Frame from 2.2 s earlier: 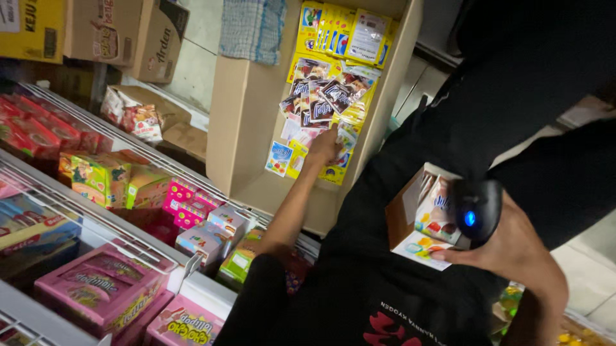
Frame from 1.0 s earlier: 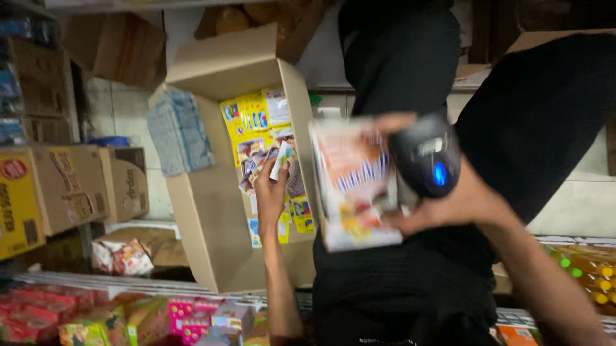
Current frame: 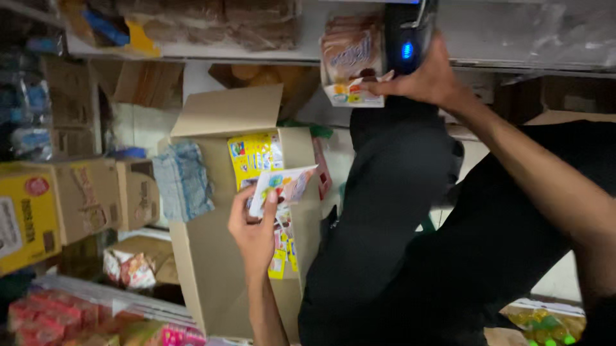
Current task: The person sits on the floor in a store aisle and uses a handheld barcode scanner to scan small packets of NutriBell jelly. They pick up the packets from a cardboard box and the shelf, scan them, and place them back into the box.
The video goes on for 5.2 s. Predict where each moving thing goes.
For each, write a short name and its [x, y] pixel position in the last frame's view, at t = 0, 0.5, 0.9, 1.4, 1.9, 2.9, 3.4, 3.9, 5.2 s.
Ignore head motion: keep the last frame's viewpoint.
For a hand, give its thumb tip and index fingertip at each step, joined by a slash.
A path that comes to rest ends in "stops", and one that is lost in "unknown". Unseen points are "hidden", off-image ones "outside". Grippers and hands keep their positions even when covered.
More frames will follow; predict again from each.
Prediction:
black handheld barcode scanner: [408, 37] [401, 20] [504, 29] [614, 35] outside [509, 64] [476, 105] [490, 81] [441, 66]
small display box of brown Nutrijell packets: [353, 62] [375, 24] [405, 26] stops
white and brown Nutrijell packet: [282, 188] [347, 149] [418, 126] [487, 79] [433, 118] [453, 81] [435, 66] [429, 78] [369, 4]
left hand: [273, 195]/[262, 187] [335, 167]/[310, 152] [388, 101]/[378, 115] [450, 38]/[466, 25] [457, 102]/[447, 98] [461, 79]/[472, 47] [423, 84]/[444, 35] [423, 106]/[427, 41] [358, 8]/outside
right hand: [368, 90]/[381, 36] [392, 42]/[412, 1] [456, 65]/[461, 53] [553, 47]/[552, 46] [578, 61]/[581, 65] [461, 82]/[469, 81] [442, 129]/[448, 129] [443, 106]/[460, 95] [430, 61]/[429, 72]

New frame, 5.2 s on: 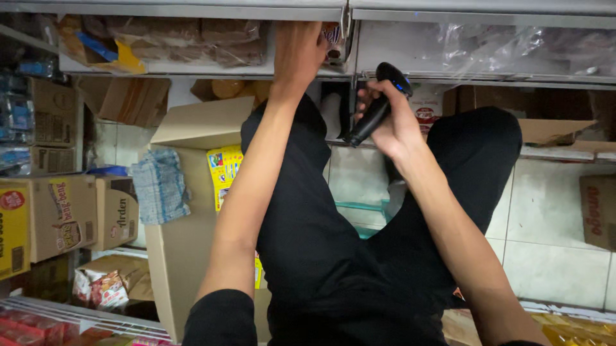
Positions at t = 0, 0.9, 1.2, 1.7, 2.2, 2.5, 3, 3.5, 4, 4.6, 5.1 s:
black handheld barcode scanner: [387, 88] [374, 139] [272, 264] [283, 225] [373, 217] [391, 266] [453, 228] [456, 253] [478, 229] [497, 227] [505, 222]
white and brown Nutrijell packet: hidden hidden [280, 225] [295, 220] [295, 205] [352, 235] [393, 237] [439, 183] [439, 179] [426, 224] [462, 228]
left hand: [321, 38]/[322, 12] [316, 217]/[307, 194] [280, 226]/[266, 220] [294, 227]/[285, 220] [279, 213]/[279, 210] [343, 253]/[342, 258] [380, 237]/[376, 216] [422, 193]/[427, 163] [426, 194]/[426, 162] [427, 216]/[423, 214] [480, 226]/[461, 220]
right hand: [376, 84]/[378, 94] [382, 170]/[389, 174] [272, 286]/[278, 279] [276, 242]/[282, 240] [344, 239]/[352, 231] [351, 295]/[367, 239] [405, 240]/[418, 223] [427, 258]/[445, 256] [437, 224]/[457, 223] [476, 232]/[473, 233] [491, 228]/[473, 214]

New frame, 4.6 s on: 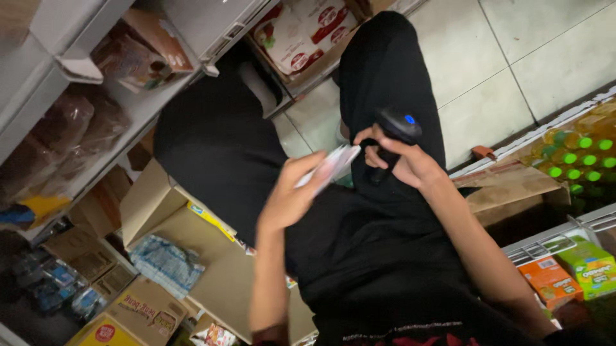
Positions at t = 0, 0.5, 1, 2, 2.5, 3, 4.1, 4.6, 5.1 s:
black handheld barcode scanner: [397, 130] [407, 120] [374, 124] [257, 117] [254, 109] [251, 106] [222, 204] [220, 197] [216, 178]
small display box of brown Nutrijell packets: [144, 53] [144, 53] [144, 53] [144, 53] [130, 48] [131, 42] hidden hidden hidden
white and brown Nutrijell packet: [330, 167] [369, 150] [338, 153] [124, 72] hidden hidden hidden hidden hidden
white and brown Nutrijell packet: hidden hidden hidden hidden hidden hidden [211, 223] [252, 211] [211, 222]
left hand: [325, 161]/[324, 160] [366, 142]/[353, 146] [337, 137]/[323, 127] [148, 83]/[137, 68] [182, 72]/[158, 58] [195, 70]/[174, 54] [195, 224]/[191, 227] [253, 206]/[243, 208] [196, 235]/[193, 223]
right hand: [382, 145]/[384, 147] [397, 133]/[381, 129] [352, 154]/[355, 136] [247, 122]/[243, 125] [245, 117]/[243, 118] [242, 117]/[241, 118] [233, 227]/[238, 222] [224, 216]/[227, 211] [219, 201]/[222, 198]

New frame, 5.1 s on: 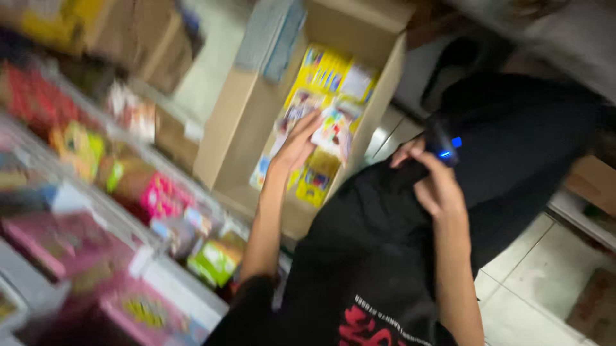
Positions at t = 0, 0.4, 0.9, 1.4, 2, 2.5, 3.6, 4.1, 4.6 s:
black handheld barcode scanner: [441, 142] [517, 189] [523, 213] [513, 232] [518, 251] [517, 241] [540, 234] [542, 234] [547, 231]
white and brown Nutrijell packet: [333, 132] [445, 174] [474, 227] [453, 221] [485, 182] [489, 206] [572, 190] [561, 197] [520, 199]
left hand: [317, 123]/[321, 113] [421, 145]/[416, 149] [470, 207]/[460, 214] [455, 188]/[459, 193] [487, 156]/[484, 164] [509, 179]/[507, 176] [552, 192]/[582, 171] [540, 199]/[575, 182] [512, 218]/[546, 183]
right hand: [413, 153]/[413, 153] [492, 190]/[478, 182] [498, 211]/[496, 210] [496, 218]/[492, 223] [509, 233]/[505, 236] [486, 223]/[489, 223] [515, 228]/[518, 231] [516, 228]/[515, 233] [508, 219]/[523, 224]

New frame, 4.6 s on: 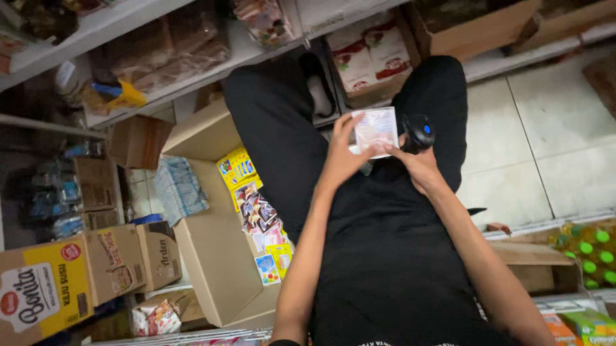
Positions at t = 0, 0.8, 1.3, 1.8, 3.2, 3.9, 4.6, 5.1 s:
black handheld barcode scanner: [417, 133] [361, 64] [402, 69] [414, 76] [266, 212] [260, 201] [252, 203] [250, 199]
white and brown Nutrijell packet: [374, 132] [252, 38] hidden hidden hidden hidden hidden hidden
pink Nutrijell packets: [269, 237] [269, 237] [269, 237] [269, 237] [269, 237] [258, 236] [264, 243] [279, 249]
left hand: [375, 149]/[365, 113] [265, 63]/[262, 45] [290, 82]/[276, 69] unknown
right hand: [388, 149]/[401, 142] [337, 79]/[339, 75] [376, 87]/[379, 80] [389, 98]/[407, 74] [268, 221]/[277, 224] [259, 217]/[268, 215] [251, 221]/[260, 219] [249, 217]/[259, 215]

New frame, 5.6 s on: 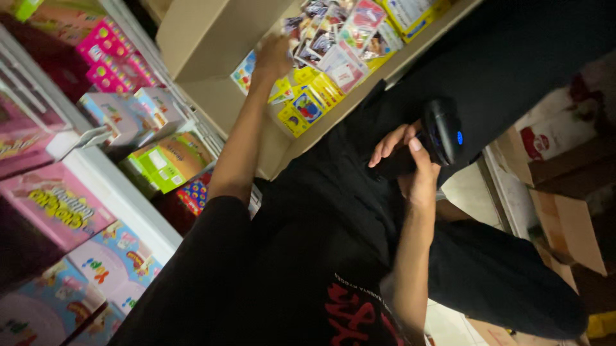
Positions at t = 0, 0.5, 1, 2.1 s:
black handheld barcode scanner: [441, 132] [445, 131] [449, 132] [469, 143]
left hand: [299, 56]/[293, 40] [279, 76]/[282, 67] [283, 82]/[280, 80] [294, 81]/[295, 77]
right hand: [413, 139]/[408, 137] [417, 135]/[411, 136] [420, 138]/[413, 138] [442, 144]/[431, 149]

